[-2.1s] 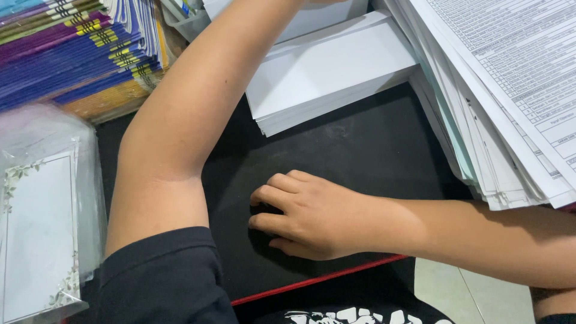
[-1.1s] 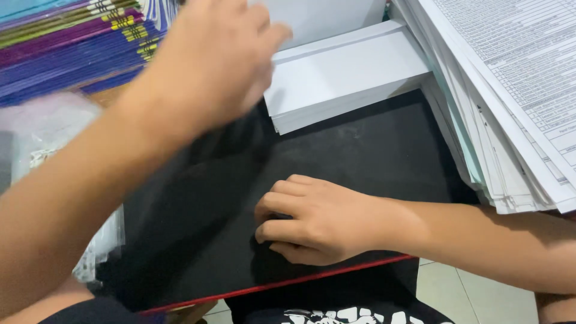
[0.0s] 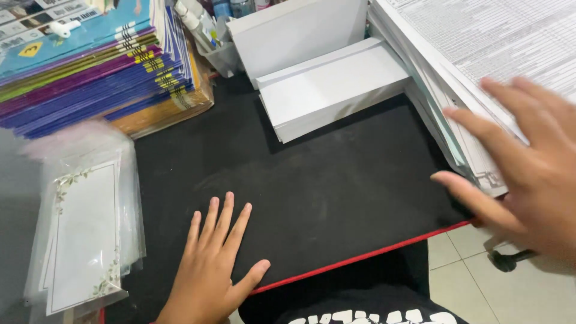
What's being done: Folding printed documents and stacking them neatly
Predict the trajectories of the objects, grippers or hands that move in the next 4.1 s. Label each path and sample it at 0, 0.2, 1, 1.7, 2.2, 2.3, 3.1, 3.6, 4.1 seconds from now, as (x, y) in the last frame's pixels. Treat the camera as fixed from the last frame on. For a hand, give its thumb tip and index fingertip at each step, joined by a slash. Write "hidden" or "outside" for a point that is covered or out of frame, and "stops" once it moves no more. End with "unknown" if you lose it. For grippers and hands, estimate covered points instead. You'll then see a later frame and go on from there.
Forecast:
printed form sheet: (504, 45) (504, 45) (513, 63) (508, 52) (519, 44) (524, 39) (512, 60) (519, 63) (519, 66)
right hand: (434, 179)/(443, 116) (471, 172)/(488, 110) (537, 147)/(523, 135) (519, 113)/(527, 111) (549, 84)/(554, 89) (551, 77)/(552, 84) (465, 142)/(496, 78) (486, 162)/(497, 118) (485, 164)/(509, 112)

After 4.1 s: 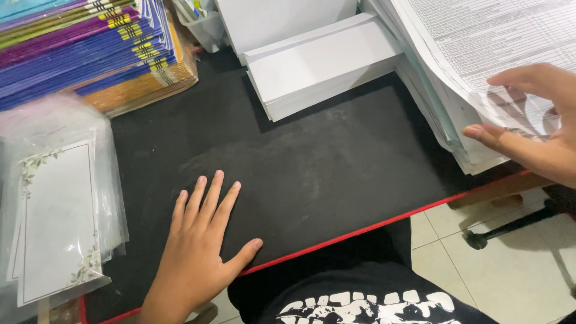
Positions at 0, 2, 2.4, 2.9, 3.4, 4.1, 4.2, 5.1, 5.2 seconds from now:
printed form sheet: (504, 40) hidden (263, 141) (257, 172) (217, 191) (208, 192) (214, 187) (221, 178) (220, 176)
left hand: (259, 242)/(238, 184) (260, 241)/(238, 184) (245, 239)/(229, 196) (215, 236)/(232, 215) (151, 249)/(159, 240) (192, 231)/(172, 180) (206, 214)/(197, 171) (245, 147)/(230, 121) (245, 147)/(231, 121)

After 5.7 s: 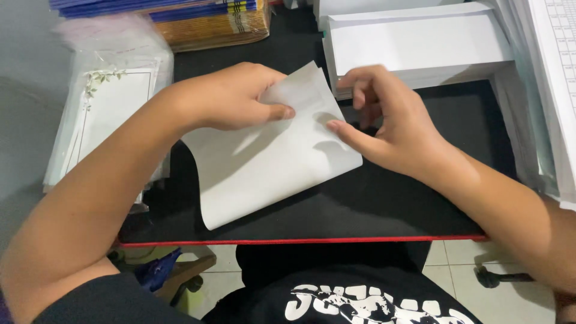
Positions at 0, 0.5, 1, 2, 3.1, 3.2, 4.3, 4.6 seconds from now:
printed form sheet: (270, 148) (286, 154) (317, 108) (316, 103) (308, 102) (314, 103) (315, 128) (303, 135)
left hand: (291, 116)/(284, 117) (267, 126)/(266, 122) (221, 94)/(220, 86) (217, 92)/(213, 86) (209, 87)/(205, 82) (213, 86)/(210, 83) (194, 109)/(189, 109) (209, 107)/(201, 109)
right hand: (332, 126)/(339, 94) (362, 87)/(367, 104) (407, 46)/(408, 70) (418, 37)/(423, 49) (418, 39)/(408, 56) (417, 39)/(408, 57) (407, 50)/(399, 71) (369, 68)/(367, 78)

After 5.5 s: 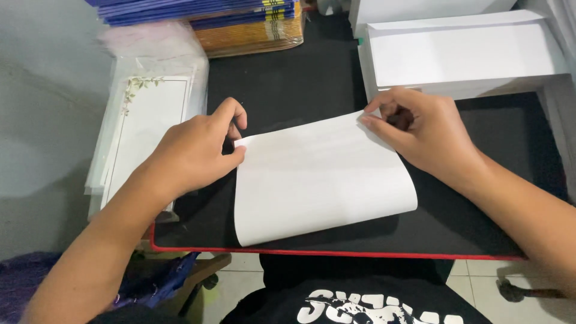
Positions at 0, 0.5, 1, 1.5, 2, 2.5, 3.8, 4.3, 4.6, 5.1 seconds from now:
printed form sheet: (320, 178) (319, 178) (314, 181) (316, 184) (321, 182) (316, 189) (316, 184) (321, 187) (323, 187) (313, 191)
left hand: (240, 151)/(237, 132) (241, 157)/(245, 156) (240, 155)/(246, 155) (241, 153)/(252, 150) (344, 266)/(363, 230) (282, 282)/(270, 246) (261, 276)/(259, 247) (315, 202)/(294, 129) (315, 201)/(302, 139) (312, 198)/(319, 131)
right hand: (366, 122)/(368, 119) (365, 156)/(362, 139) (355, 265)/(330, 208) (394, 278)/(371, 222) (397, 281)/(377, 226) (397, 275)/(368, 235) (421, 272)/(398, 227) (383, 237)/(384, 201) (367, 188)/(360, 155) (347, 177)/(338, 134)

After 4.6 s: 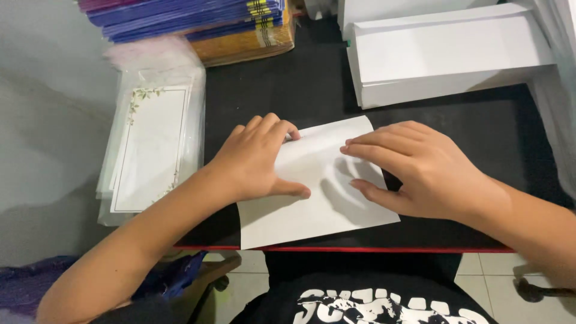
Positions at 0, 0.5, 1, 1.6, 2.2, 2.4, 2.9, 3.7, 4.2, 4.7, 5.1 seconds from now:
left hand: (308, 196)/(295, 138) (305, 194)/(308, 129) (309, 259)/(313, 196) (308, 244)/(299, 180) (295, 235)/(300, 231) (287, 243)/(295, 236) (262, 240)/(262, 239) (290, 255)/(277, 237) (299, 253)/(293, 233) (305, 247)/(289, 238) (278, 231)/(268, 180)
right hand: (351, 182)/(344, 151) (334, 172)/(321, 131) (357, 248)/(330, 206) (364, 238)/(338, 201) (368, 235)/(348, 225) (370, 232)/(349, 222) (367, 229)/(347, 220) (405, 237)/(369, 211) (397, 255)/(366, 221) (348, 241)/(339, 175) (356, 241)/(345, 173)

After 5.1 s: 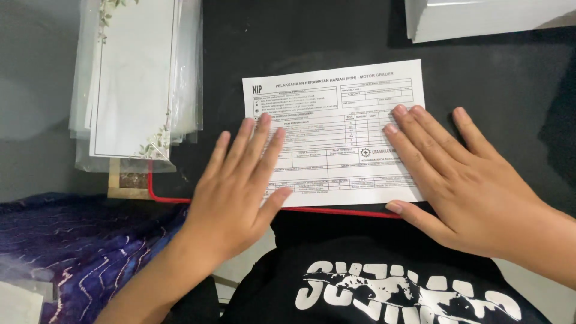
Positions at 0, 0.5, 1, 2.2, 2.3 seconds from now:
printed form sheet: (335, 137) (335, 133) (329, 141) (352, 134) (354, 136)
left hand: (294, 193)/(286, 131) (271, 213)/(280, 165) (242, 185)/(264, 162) (277, 174)/(282, 149) (272, 165)/(280, 141)
right hand: (389, 210)/(386, 127) (402, 212)/(390, 149) (429, 199)/(403, 163) (468, 175)/(423, 144) (457, 159)/(427, 146)

